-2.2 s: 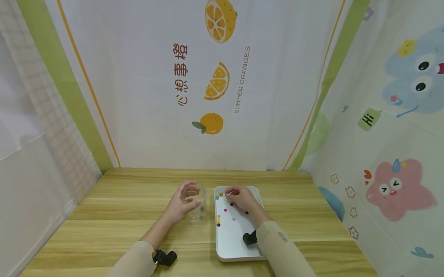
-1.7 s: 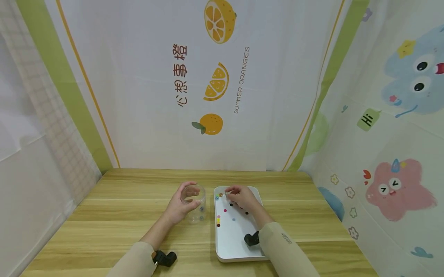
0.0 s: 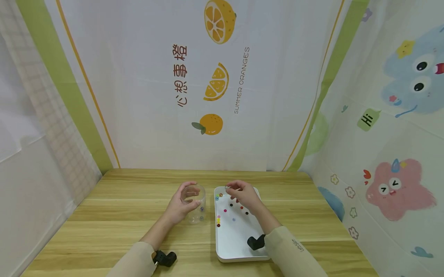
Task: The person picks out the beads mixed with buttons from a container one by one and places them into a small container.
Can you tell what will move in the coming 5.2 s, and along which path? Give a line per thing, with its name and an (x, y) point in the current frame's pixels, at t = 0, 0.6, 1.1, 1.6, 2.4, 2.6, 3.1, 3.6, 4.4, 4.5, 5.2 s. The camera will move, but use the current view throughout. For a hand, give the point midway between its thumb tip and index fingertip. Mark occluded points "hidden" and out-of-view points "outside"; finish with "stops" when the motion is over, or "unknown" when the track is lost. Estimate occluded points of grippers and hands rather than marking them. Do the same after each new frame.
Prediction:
pale translucent bead: (227, 189) (225, 187) (224, 184) (218, 181) (208, 181) (205, 182) (199, 184) (195, 184) hidden hidden hidden
right hand: (222, 189) (222, 188) (220, 185) (214, 183) (204, 183) (201, 184) (195, 187) (191, 186) (190, 183) (191, 182) (205, 180)

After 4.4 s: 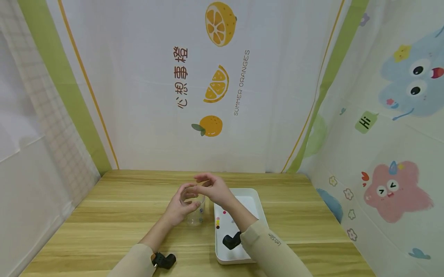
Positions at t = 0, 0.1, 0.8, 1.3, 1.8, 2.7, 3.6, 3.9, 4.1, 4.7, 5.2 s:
right hand: (190, 184) (191, 183) (205, 181) (215, 182) (225, 183) (229, 188) (221, 193) (218, 195) (217, 197) (214, 201) (213, 202)

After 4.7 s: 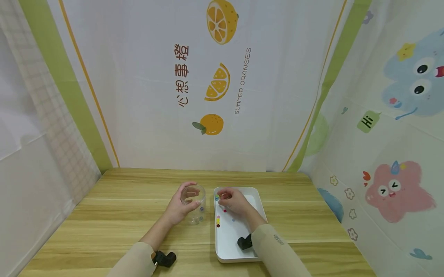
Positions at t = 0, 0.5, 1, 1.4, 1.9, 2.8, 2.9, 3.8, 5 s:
light blue bead: (216, 199) (216, 199) (216, 199) (216, 199) (217, 201) (220, 197) (220, 196) (227, 191) (229, 185)
right hand: (214, 199) (213, 201) (213, 201) (213, 203) (212, 203) (216, 198) (217, 198) (222, 193) (224, 186)

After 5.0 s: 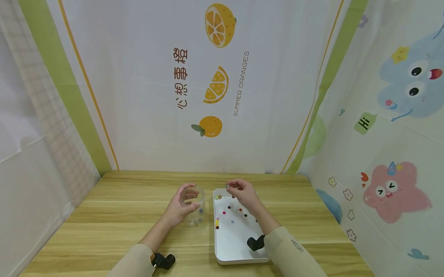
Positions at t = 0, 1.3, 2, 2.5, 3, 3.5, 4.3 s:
light blue bead: (228, 186) (221, 181) (213, 180) (206, 181) (199, 182) (196, 184) (194, 185)
right hand: (223, 187) (217, 182) (209, 181) (202, 182) (195, 183) (191, 185) (189, 187)

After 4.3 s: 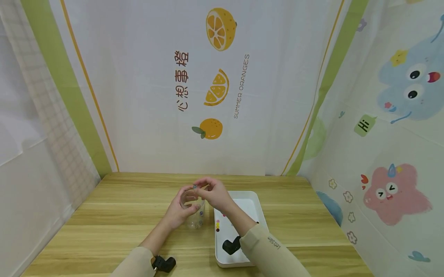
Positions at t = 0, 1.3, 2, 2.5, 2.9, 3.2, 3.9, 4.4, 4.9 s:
light blue bead: (194, 187) (194, 225) stops
right hand: (189, 189) (198, 183) (211, 183) (223, 184) (229, 185) (232, 187) (226, 193) (219, 197) (217, 199)

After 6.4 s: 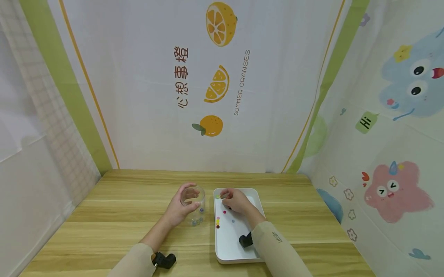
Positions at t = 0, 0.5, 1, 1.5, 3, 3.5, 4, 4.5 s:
amber brown bead: (221, 197) (222, 198) (224, 197) (226, 193) (229, 188) (225, 185) (221, 181) (214, 178)
right hand: (218, 200) (218, 201) (220, 200) (222, 195) (224, 189) (221, 187) (217, 183) (210, 179)

